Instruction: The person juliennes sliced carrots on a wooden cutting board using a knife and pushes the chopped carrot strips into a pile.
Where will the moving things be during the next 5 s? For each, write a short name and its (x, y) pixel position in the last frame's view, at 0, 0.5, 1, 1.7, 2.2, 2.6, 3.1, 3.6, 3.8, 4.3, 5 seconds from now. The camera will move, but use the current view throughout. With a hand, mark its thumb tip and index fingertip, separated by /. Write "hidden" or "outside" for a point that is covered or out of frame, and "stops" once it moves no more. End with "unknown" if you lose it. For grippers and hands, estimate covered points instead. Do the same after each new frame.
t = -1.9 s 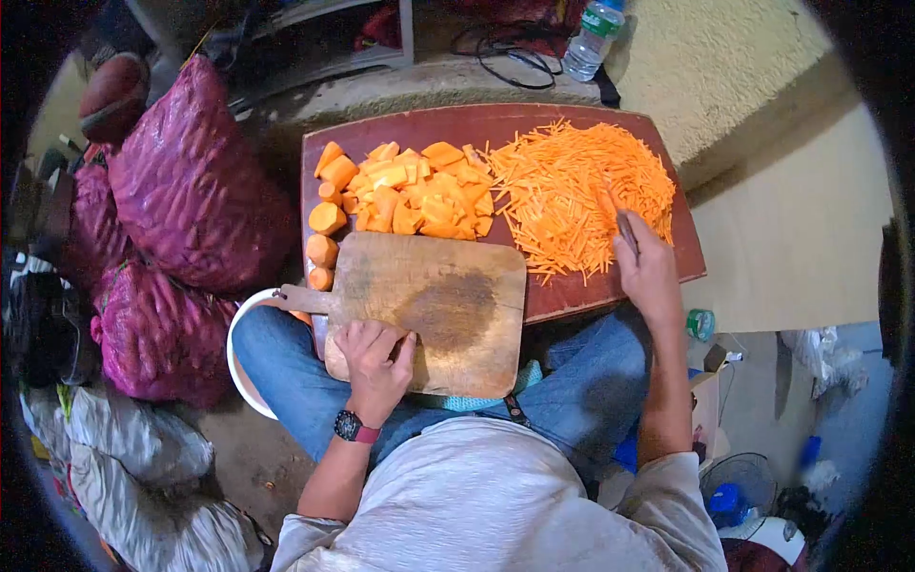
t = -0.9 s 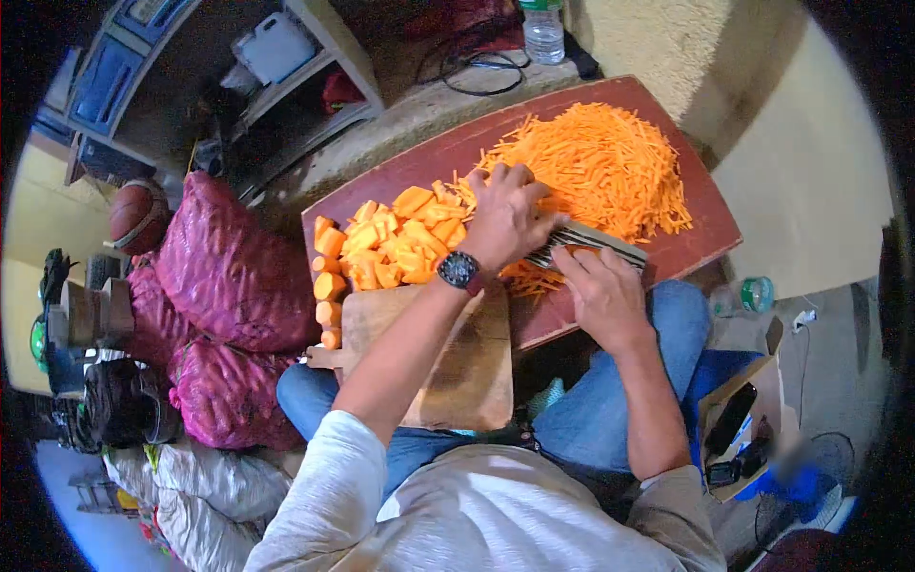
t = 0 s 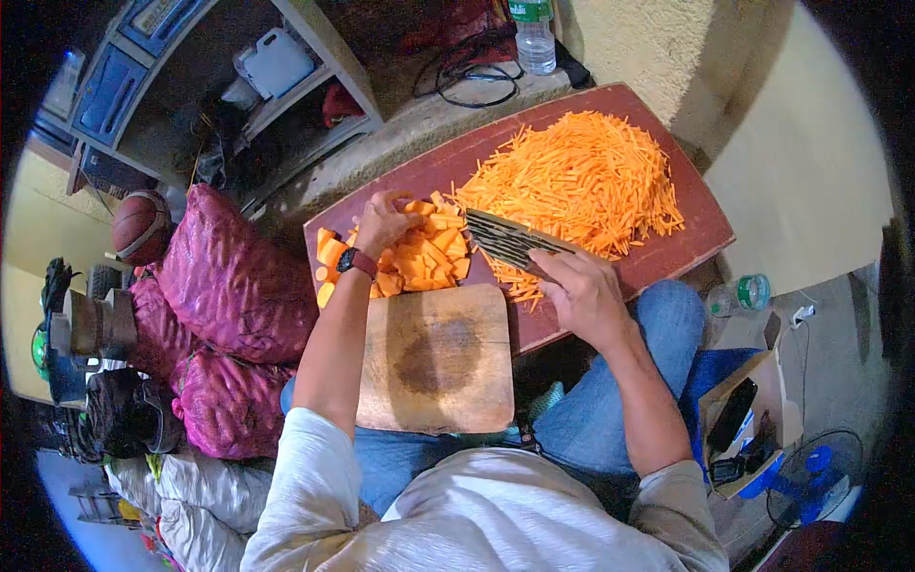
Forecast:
kitchen knife: (520, 243) (517, 256) (444, 349) (426, 381) (421, 378) (417, 370) (422, 373) (409, 362) (420, 373) (407, 365) (405, 367)
stack of carrot slices: (409, 210) (443, 287) (412, 366) (414, 380) (412, 377) (406, 373) (412, 374) (406, 369) stops
left hand: (422, 216)/(410, 197) (444, 307)/(433, 266) (421, 389)/(406, 364) (421, 394)/(422, 374) (426, 396)/(427, 379) (431, 396)/(422, 374) (431, 396)/(422, 375) (427, 397)/(424, 374) stops
right hand: (545, 283)/(537, 250) (549, 293)/(544, 259) (481, 378)/(470, 346) (456, 425)/(444, 387) (452, 418)/(443, 384) (449, 409)/(444, 378) (451, 415)/(447, 383) (438, 402)/(433, 374) (450, 416)/(445, 386) (435, 400)/(430, 374) (429, 403)/(427, 376)

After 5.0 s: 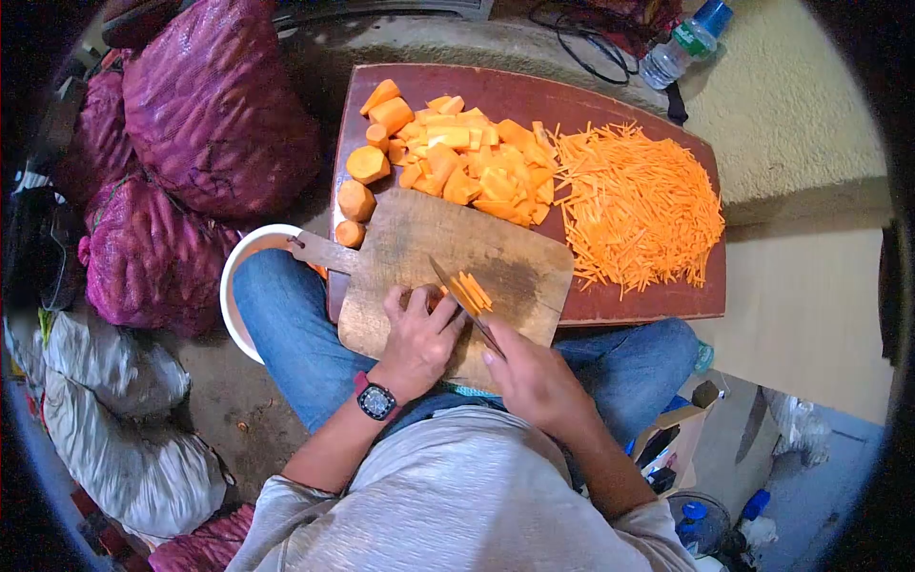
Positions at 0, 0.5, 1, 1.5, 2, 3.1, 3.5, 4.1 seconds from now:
kitchen knife: (465, 302) (459, 300) (465, 313) (445, 293) (463, 319) (455, 322) (455, 323) (447, 321)
stack of carrot slices: (446, 295) (445, 294) (442, 297) (436, 297) (438, 299) (432, 303) stops
left hand: (455, 338)/(464, 310) (454, 339)/(459, 312) (449, 342)/(457, 315) (449, 345)/(456, 319) (447, 340)/(453, 317) (441, 342)/(448, 317) stops
right hand: (489, 357)/(486, 322) (486, 353)/(482, 321) (494, 370)/(491, 336) (474, 353)/(471, 313) (491, 370)/(487, 335) (485, 377)/(480, 344) (482, 374)/(478, 341) (478, 372)/(471, 337)

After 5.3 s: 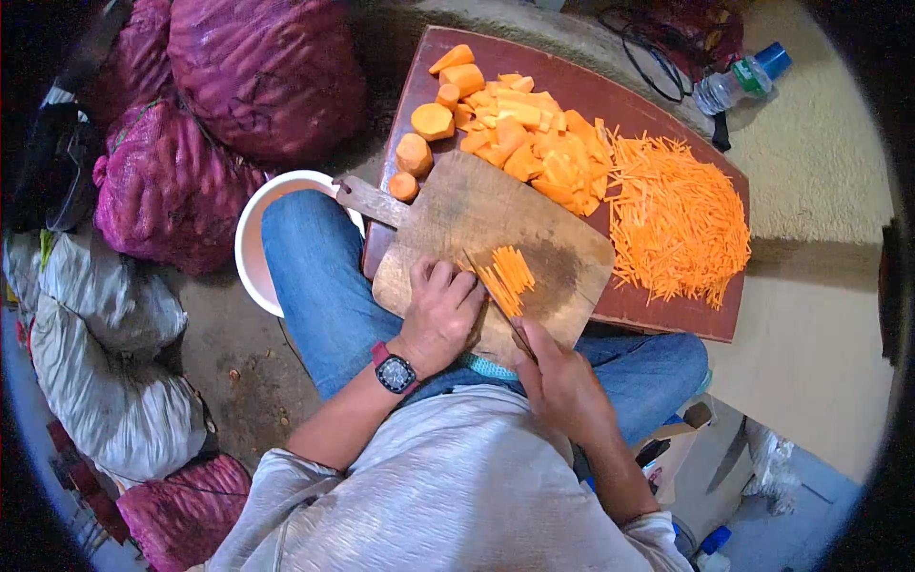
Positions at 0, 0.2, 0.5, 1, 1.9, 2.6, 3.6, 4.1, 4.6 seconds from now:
kitchen knife: (497, 302) (483, 283) (479, 276) (492, 295) (491, 298) (509, 301) (510, 309) (552, 305) (533, 313)
small bunch of carrot strips: (509, 273) (509, 273) (509, 273) (509, 273) (509, 273) (509, 273) (509, 273) (550, 270) (582, 296)
left hand: (475, 311)/(481, 287) (475, 311)/(481, 288) (475, 316)/(479, 292) (472, 315)/(477, 294) (469, 313)/(478, 289) (470, 287)/(469, 281) (467, 276)/(467, 270) (454, 261)/(450, 257) (497, 294)/(495, 278)
right hand: (517, 356)/(519, 324) (511, 343)/(509, 310) (502, 335)/(501, 300) (511, 352)/(517, 318) (511, 351)/(513, 321) (529, 348)/(525, 329) (522, 360)/(521, 333) (556, 348)/(556, 323) (539, 362)/(537, 334)

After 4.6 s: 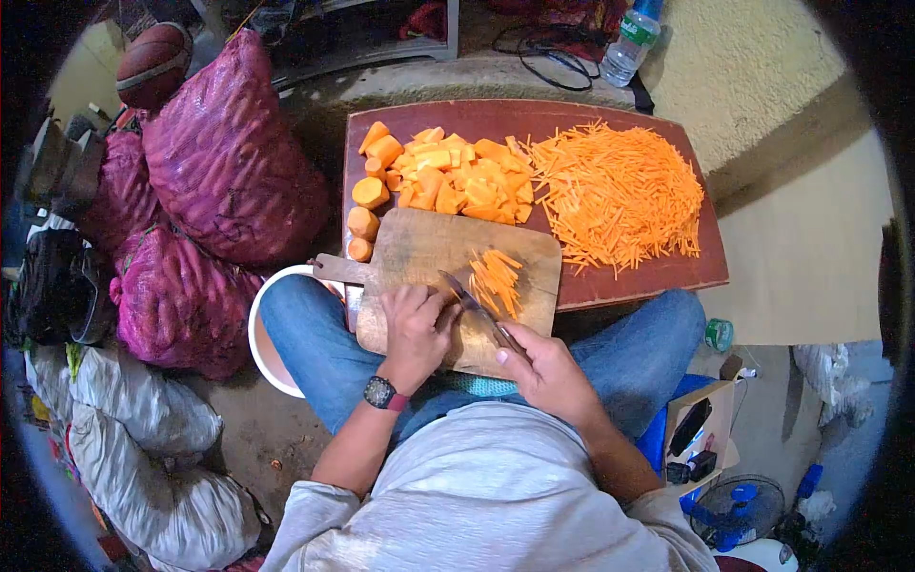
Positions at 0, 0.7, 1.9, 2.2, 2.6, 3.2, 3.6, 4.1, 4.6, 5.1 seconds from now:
kitchen knife: (482, 313) (491, 322) (489, 301) (511, 286) (622, 213) (591, 207) (606, 228) (572, 230) (590, 236) (619, 208)
small bunch of carrot strips: (496, 282) (496, 282) (496, 282) (510, 260) (594, 239) hidden hidden hidden hidden hidden
left hand: (456, 312)/(449, 298) (453, 302)/(445, 295) (436, 296)/(427, 276) (438, 298)/(430, 279) (443, 300)/(437, 282) (492, 261)/(486, 242) (587, 179)/(585, 146) (489, 154)/(497, 126) (522, 202)/(529, 169) (514, 190)/(515, 160)
right hand: (500, 352)/(494, 331) (508, 366)/(508, 345) (510, 341)/(507, 324) (535, 321)/(529, 306) (632, 242)/(628, 232) (591, 255)/(605, 225) (598, 261)/(603, 235) (579, 272)/(585, 245) (600, 263)/(601, 253) (625, 239)/(616, 231)

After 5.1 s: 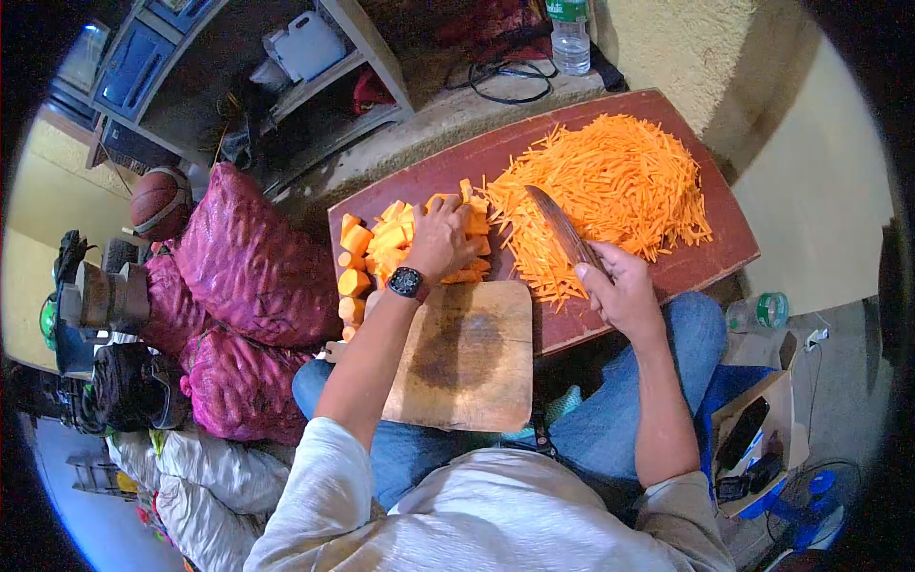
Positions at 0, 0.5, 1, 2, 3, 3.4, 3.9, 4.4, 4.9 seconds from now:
kitchen knife: (566, 235) (559, 241) (551, 245) (496, 307) (460, 363) (448, 353) (454, 359) (433, 346) (438, 353)
stack of carrot slices: hidden (447, 219) (420, 227) (442, 340) (452, 353) (449, 355) (451, 355) (454, 355) (443, 359)
left hand: (476, 241)/(468, 211) (465, 231)/(450, 193) (440, 226)/(431, 202) (448, 350)/(436, 316) (451, 377)/(448, 354) (452, 381)/(451, 354) (451, 379)/(443, 352) (455, 381)/(450, 354) (447, 379)/(448, 359)
right hand: (577, 270)/(574, 260) (566, 270)/(565, 250) (558, 277)/(560, 259) (524, 344)/(515, 314) (484, 403)/(479, 369) (472, 389)/(469, 357) (476, 394)/(468, 365) (455, 379)/(448, 349) (453, 394)/(454, 360)

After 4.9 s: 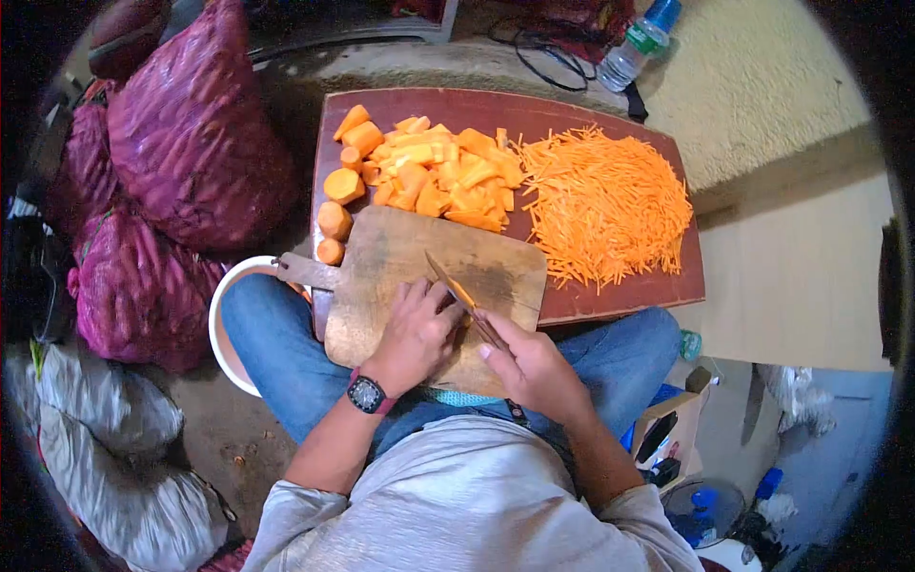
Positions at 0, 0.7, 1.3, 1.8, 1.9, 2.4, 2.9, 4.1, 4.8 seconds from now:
kitchen knife: (466, 300) (472, 305) (471, 310) (486, 320) (488, 324) (489, 324) (500, 321) (477, 318) (461, 307)
left hand: (452, 332)/(462, 309) (451, 339)/(461, 309) (446, 331)/(455, 314) (433, 334)/(443, 319) (435, 331)/(443, 316) (436, 325)/(437, 312) (419, 330)/(423, 288) (465, 331)/(460, 314) (452, 336)/(460, 314)
right hand: (482, 351)/(480, 312) (494, 353)/(489, 321) (492, 361)/(493, 329) (501, 368)/(501, 341) (498, 372)/(501, 349) (499, 384)/(505, 370) (504, 376)/(513, 359) (497, 376)/(502, 339) (487, 362)/(486, 327)

